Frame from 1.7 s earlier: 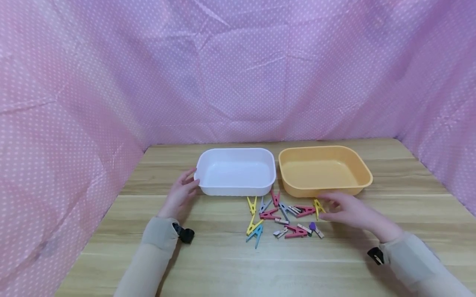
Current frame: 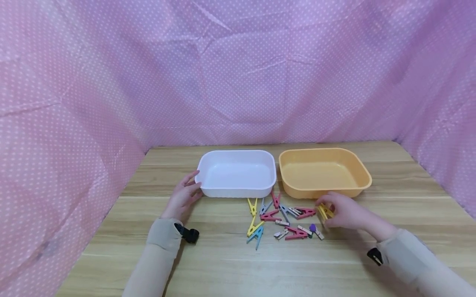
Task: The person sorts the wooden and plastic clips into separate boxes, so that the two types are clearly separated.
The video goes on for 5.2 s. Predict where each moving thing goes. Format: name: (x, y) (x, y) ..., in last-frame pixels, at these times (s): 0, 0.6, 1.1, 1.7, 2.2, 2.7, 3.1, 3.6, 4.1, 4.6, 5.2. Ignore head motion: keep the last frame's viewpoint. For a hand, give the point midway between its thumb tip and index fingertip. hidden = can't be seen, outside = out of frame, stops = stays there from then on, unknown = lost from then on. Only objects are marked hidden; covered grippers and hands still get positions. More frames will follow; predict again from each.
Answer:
yellow plastic clip: (324, 212) (314, 203) (292, 174) (263, 152) (253, 152) (254, 162) (254, 176) stops
right hand: (320, 217) (310, 205) (287, 178) (258, 156) (249, 156) (249, 168) (249, 166) (249, 161) (254, 167) (272, 184) (290, 198)

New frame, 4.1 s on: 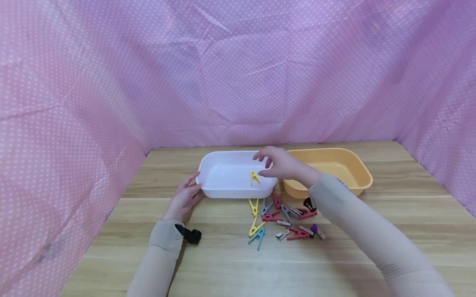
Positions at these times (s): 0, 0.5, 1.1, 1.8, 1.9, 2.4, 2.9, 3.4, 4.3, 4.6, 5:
right hand: (254, 168) (272, 185) (290, 199) (306, 211) (307, 213) (305, 220) (305, 222) (308, 223) (313, 220) (314, 216) (310, 210)

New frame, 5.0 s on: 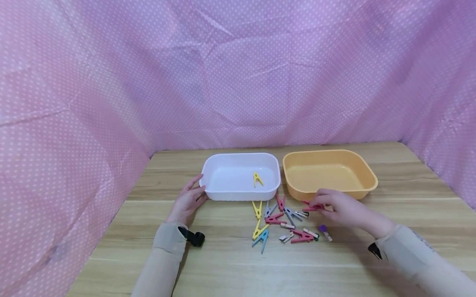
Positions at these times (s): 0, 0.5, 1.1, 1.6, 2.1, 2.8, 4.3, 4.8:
red plastic clip: (313, 206) (306, 200) (294, 185) (279, 170) (264, 159) (247, 163) (242, 181) (242, 181)
right hand: (313, 212) (305, 206) (292, 191) (277, 175) (261, 163) (246, 167) (258, 168) (273, 182)

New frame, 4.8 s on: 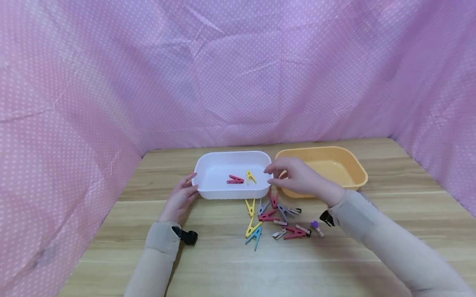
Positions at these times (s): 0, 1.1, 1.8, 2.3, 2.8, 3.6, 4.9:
gray plastic clip: (283, 211) (283, 211) (283, 211) (282, 212) (284, 212) (284, 212) (278, 202)
right hand: (265, 179) (283, 204) (281, 215) (279, 217) (279, 219) (278, 219) (276, 209)

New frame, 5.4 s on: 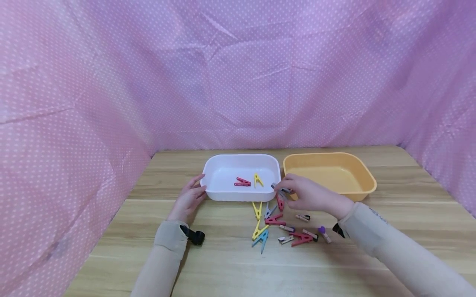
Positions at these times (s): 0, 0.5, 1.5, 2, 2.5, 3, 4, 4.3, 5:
gray plastic clip: (281, 191) (271, 172) (267, 161) (266, 163) (265, 167) (268, 177) stops
right hand: (280, 197) (270, 179) (261, 166) (261, 168) (261, 170) (258, 165) (259, 184) (266, 191) (274, 201)

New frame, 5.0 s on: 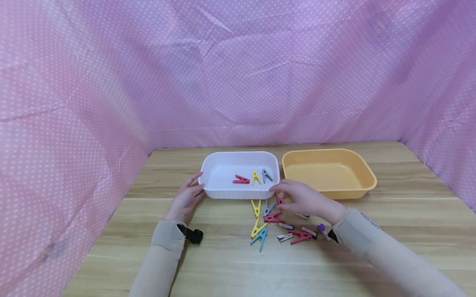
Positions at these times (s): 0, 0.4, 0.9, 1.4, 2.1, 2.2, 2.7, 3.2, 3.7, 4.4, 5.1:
red plastic clip: (280, 200) (280, 200) (280, 200) (281, 205) (284, 211) (285, 211) (285, 210) (286, 210) (286, 209) (287, 210) (287, 201)
right hand: (272, 200) (275, 205) (273, 214) (271, 216) (276, 217) (277, 218) (279, 217) (279, 216) (281, 216) (284, 220) (283, 211)

